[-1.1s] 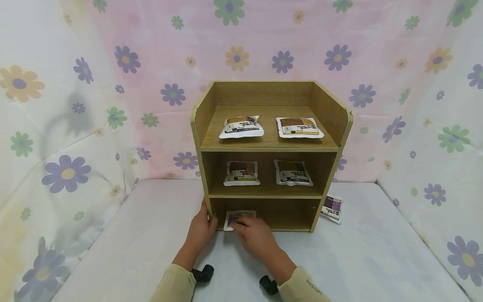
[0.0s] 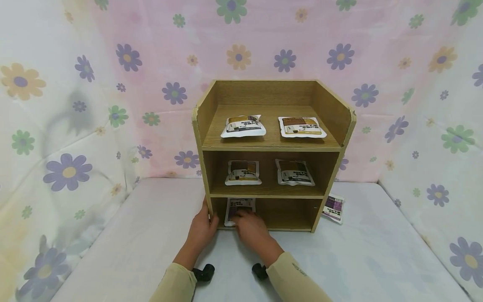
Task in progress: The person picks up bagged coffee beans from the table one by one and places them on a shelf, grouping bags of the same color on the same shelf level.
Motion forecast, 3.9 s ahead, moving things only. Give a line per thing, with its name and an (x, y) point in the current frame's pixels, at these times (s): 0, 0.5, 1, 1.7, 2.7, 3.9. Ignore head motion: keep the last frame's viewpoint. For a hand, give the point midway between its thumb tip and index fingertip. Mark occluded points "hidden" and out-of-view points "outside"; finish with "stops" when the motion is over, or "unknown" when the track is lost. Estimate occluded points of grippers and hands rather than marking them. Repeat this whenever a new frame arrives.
right hand: (229, 222) (230, 220) (232, 222) (240, 226) (263, 232) (292, 240)

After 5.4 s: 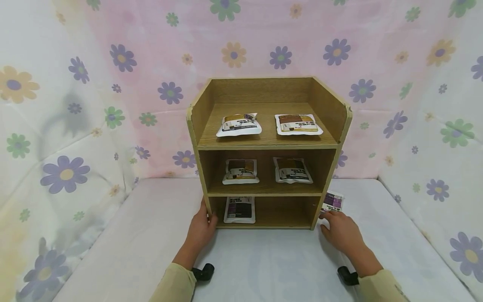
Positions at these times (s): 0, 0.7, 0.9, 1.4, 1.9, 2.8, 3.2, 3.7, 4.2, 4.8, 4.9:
purple and white coffee bag: (331, 204) (331, 204) (333, 203) (332, 202) (332, 202) (333, 204) (333, 207) (336, 212) (339, 217) (340, 225) (339, 226)
right hand: (316, 223) (316, 211) (315, 210) (317, 210) (318, 208) (326, 212) (330, 213) (335, 214) (339, 216) (341, 220) (340, 221)

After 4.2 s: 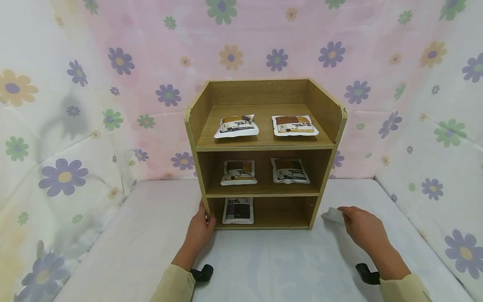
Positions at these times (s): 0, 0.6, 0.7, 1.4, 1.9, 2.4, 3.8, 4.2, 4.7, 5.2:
purple and white coffee bag: (336, 216) (336, 224) (336, 225) (318, 230) (302, 226) (290, 217) (283, 209) stops
right hand: (336, 215) (338, 219) (337, 220) (319, 225) (302, 221) (291, 214) (276, 220) (277, 219) (277, 220) (292, 219)

